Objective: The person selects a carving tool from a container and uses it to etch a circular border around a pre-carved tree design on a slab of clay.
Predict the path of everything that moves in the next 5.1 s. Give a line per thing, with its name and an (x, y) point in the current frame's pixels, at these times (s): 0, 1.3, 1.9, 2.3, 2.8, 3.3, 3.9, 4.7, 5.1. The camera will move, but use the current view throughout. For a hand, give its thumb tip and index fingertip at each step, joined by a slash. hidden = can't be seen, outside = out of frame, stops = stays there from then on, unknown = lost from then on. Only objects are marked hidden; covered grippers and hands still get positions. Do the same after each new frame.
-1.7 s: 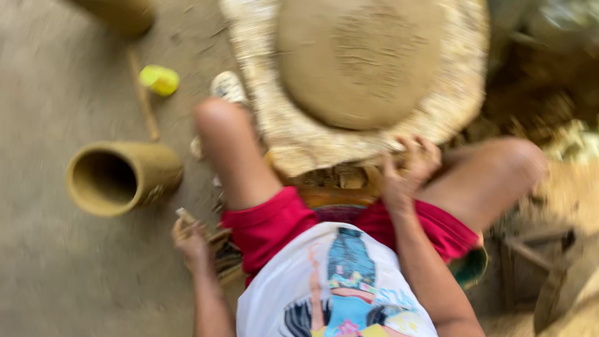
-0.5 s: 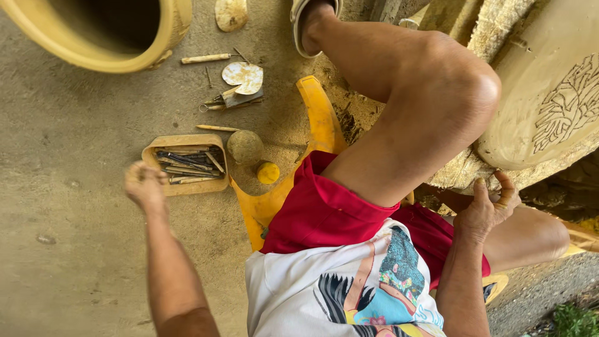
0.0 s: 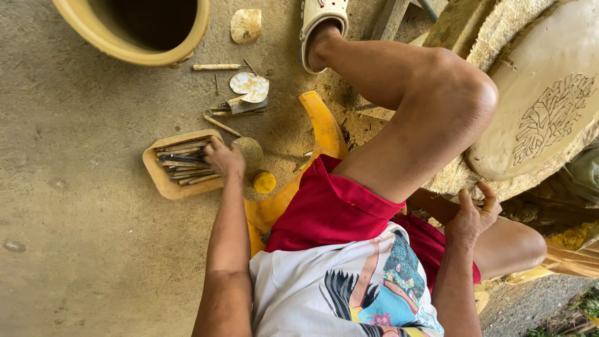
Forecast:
pointed wooden needle tool: (223, 125) (305, 153) (535, 230) outside (597, 112) (586, 110) (577, 109) (569, 99) outside
round clay slab with tree design: (541, 94) (541, 94) (541, 94) (493, 89) (501, 82) (482, 77) (540, 62) (552, 64) (552, 64)
white woven sack cloth: (456, 178) (456, 178) (456, 178) (463, 77) (475, 73) (468, 71) (522, 56) (533, 63) (533, 63)
round pottery turntable: hidden hidden outside (534, 84) (538, 74) (507, 67) (552, 57) (534, 67) (534, 67)
left hand: (234, 143)/(209, 137) (281, 164)/(283, 161) (448, 176)/(451, 169) (418, 31)/outside outside outside outside outside outside
right hand: (462, 191)/(477, 184) (497, 199)/(517, 191) (584, 250)/(545, 229) (583, 169)/(589, 161) (575, 102)/(578, 99) (566, 102)/(570, 100) (560, 100)/(561, 100) (552, 94)/(551, 101) (587, 111)/(583, 115)

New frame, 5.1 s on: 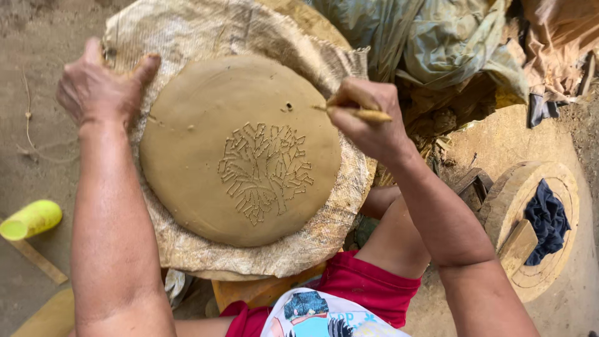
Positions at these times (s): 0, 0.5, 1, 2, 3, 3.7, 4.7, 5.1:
orange rectangular tool tray: outside outside outside (195, 323) outside (384, 227) (319, 316) (307, 323)
pointed wooden needle tool: (356, 112) (378, 241) outside outside hidden hidden outside outside
bunch of wooden sculpting tools: outside outside outside (190, 336) outside (362, 232) outside outside
left hand: (162, 64)/(112, 73) (24, 109)/(6, 99) outside (207, 333)/(212, 324) outside outside/(265, 320) outside outside/(332, 318)
right hand: (335, 105)/(337, 110) (370, 243)/(361, 216) outside (360, 296)/(361, 284) (354, 293)/(352, 278) (448, 260)/(437, 223) outside/(371, 286) outside/(375, 296)

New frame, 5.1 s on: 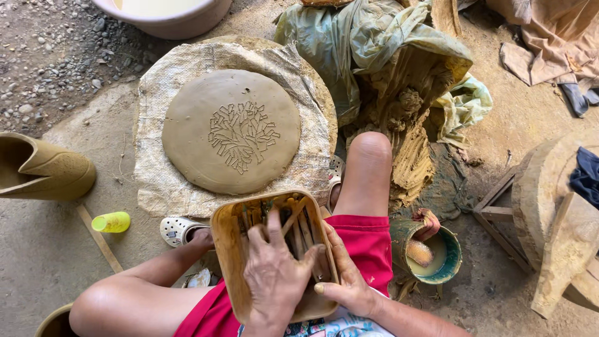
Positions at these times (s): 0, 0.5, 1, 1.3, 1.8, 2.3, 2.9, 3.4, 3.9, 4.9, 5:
orange rectangular tool tray: (274, 255) (277, 249) (282, 251) (279, 247) (282, 241) (281, 244) (285, 253) (288, 256) (290, 256) (281, 251) (277, 252)
pointed wooden needle tool: (215, 269) (273, 243) hidden hidden hidden hidden hidden hidden hidden hidden hidden
bunch of wooden sculpting tools: (262, 239) (264, 251) (248, 238) (266, 229) (255, 238) (280, 237) (273, 256) (276, 265) (278, 264) (264, 255) (262, 258)
left hand: (315, 247)/(266, 214) (275, 245)/(234, 211) (261, 236)/(217, 205) (282, 233)/(240, 198) (266, 244)/(212, 210) (297, 240)/(252, 195) (239, 258)/(214, 232) (245, 274)/(211, 239) (258, 279)/(220, 237) (236, 266)/(220, 226) (233, 267)/(217, 227)
right hand: (319, 287)/(326, 223) (323, 281)/(327, 219) (324, 277)/(327, 219) (323, 276)/(326, 217) (328, 270)/(332, 213) (327, 273)/(329, 216) (334, 275)/(328, 216) (343, 275)/(331, 217) (343, 273)/(334, 215) (308, 231)/(286, 218) (312, 221)/(296, 213)

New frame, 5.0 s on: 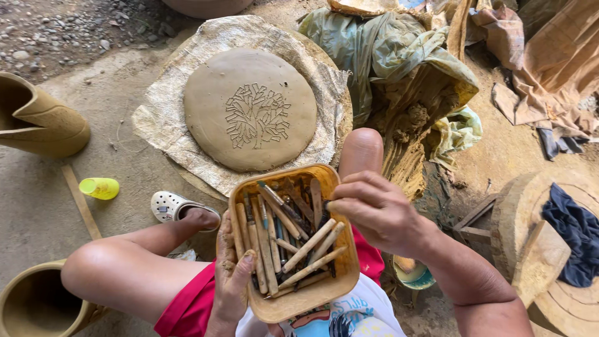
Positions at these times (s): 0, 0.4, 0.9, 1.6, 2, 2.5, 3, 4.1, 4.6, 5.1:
orange rectangular tool tray: (294, 243) (296, 247) (304, 254) (309, 252) (322, 247) (303, 238) outside hidden hidden hidden
wooden carving stick: hidden hidden hidden hidden hidden (323, 203) (419, 117) (372, 162) (353, 101) (321, 76)
bunch of wooden sculpting tools: (278, 248) (276, 252) (279, 256) (295, 255) (312, 256) (293, 246) outside hidden hidden hidden
left hand: (251, 253)/(233, 212) (250, 254)/(240, 218) (264, 268)/(242, 224) (274, 271)/(243, 224) (296, 273)/(261, 218) (280, 267)/(241, 215) outside unknown
right hand: (344, 214)/(331, 204) (331, 268)/(318, 253) (334, 289)/(314, 273) (327, 216)/(321, 208) (327, 214)/(325, 192) (327, 213)/(324, 203) (450, 97)/(453, 113) (382, 172)/(366, 155) (343, 94)/(344, 87) (313, 73)/(315, 76)

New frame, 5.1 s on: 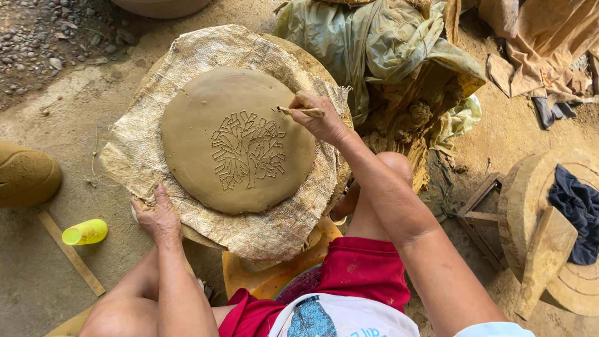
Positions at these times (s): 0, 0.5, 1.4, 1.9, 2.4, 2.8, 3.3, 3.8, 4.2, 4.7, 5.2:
wooden carving stick: (301, 111) (302, 105) (303, 118) (310, 127) (313, 133) (317, 136) (322, 135) (325, 134) stops
round pottery turntable: (239, 144) (239, 144) (240, 142) (238, 138) (237, 137) (235, 137) (237, 136) (238, 145) (233, 143) (228, 138) (226, 138)
left hand: (162, 184)/(137, 191) (164, 179)/(132, 195) (163, 180)/(135, 190) (165, 183)/(139, 194) (179, 199)/(152, 222) (203, 217)/(178, 245) (168, 210)/(156, 218) (178, 228)/(185, 232) (182, 222)/(169, 224) (180, 224)/(171, 228) (185, 228)/(167, 232)
right hand: (292, 110)/(294, 111) (293, 106)/(296, 110) (303, 118)/(302, 123) (305, 126)/(306, 130) (308, 133)/(309, 136) (310, 134)/(311, 138) (316, 134)/(317, 138) (317, 133)/(319, 136) (317, 131)/(319, 134) stops

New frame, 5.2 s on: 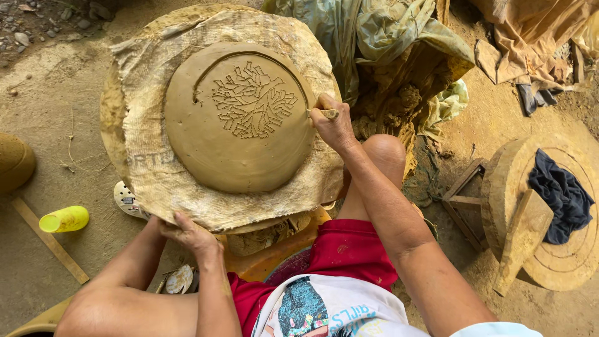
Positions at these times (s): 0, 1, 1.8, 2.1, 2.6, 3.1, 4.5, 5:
wooden carving stick: (324, 112) (317, 111) (310, 110) (307, 111) (306, 111) (304, 111) (316, 93) (298, 83)
round pottery turntable: (222, 119) (228, 130) (235, 126) (234, 125) (235, 121) (238, 116) (241, 123) (240, 124)
left hand: (178, 213)/(158, 218) (191, 218)/(172, 223) (246, 230)/(237, 230) (234, 226)/(223, 229) (171, 208)/(147, 221) (187, 206)/(173, 209) (156, 178)/(137, 188) (152, 171)/(136, 182)
right hand: (316, 110)/(318, 116) (307, 108)/(311, 110) (301, 108)/(304, 112) (300, 108)/(304, 112) (301, 108)/(302, 114) (299, 110)/(301, 114) (303, 91)/(304, 95) (290, 84)/(289, 88)

